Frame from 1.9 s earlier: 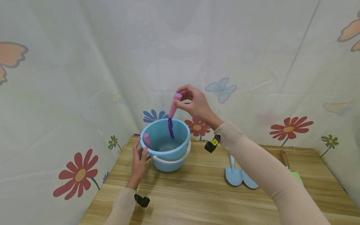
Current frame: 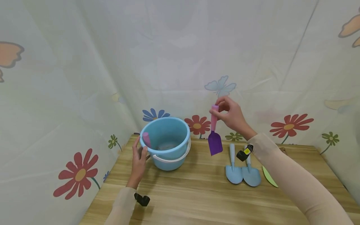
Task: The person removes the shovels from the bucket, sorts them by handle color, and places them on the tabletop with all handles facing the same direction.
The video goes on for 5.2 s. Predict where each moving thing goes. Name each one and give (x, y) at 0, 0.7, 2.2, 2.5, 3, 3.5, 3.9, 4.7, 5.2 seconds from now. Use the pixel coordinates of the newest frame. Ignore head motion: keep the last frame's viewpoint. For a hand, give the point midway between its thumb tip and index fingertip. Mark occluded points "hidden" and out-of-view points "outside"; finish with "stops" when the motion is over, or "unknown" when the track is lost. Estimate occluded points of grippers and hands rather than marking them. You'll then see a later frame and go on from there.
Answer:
purple shovel with pink handle: (214, 131) (213, 141) (213, 157) (213, 158) (214, 159) (215, 160) stops
right hand: (208, 109) (207, 119) (207, 135) (209, 136) (209, 138) (210, 139) stops

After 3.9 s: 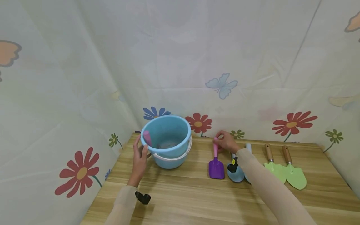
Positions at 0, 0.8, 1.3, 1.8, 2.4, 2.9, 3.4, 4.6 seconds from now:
right hand: (210, 139) (211, 140) (211, 140) (211, 139) (213, 134) (211, 131) (208, 130) (195, 122)

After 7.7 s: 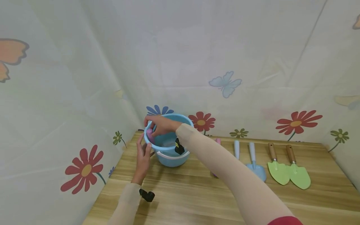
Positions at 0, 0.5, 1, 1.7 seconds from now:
purple shovel with pink handle: (151, 137) (151, 138) (153, 138) (158, 136)
right hand: (145, 131) (146, 132) (149, 130) (154, 120)

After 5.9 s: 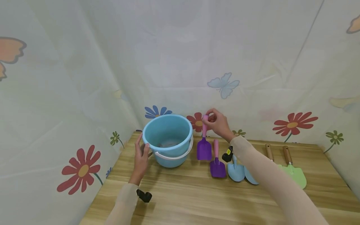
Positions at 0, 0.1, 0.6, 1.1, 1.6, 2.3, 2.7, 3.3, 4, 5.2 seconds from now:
purple shovel with pink handle: (204, 139) (204, 140) (202, 147) (201, 151) (202, 153) (204, 156) stops
right hand: (200, 118) (200, 119) (199, 126) (197, 130) (199, 132) (199, 136) stops

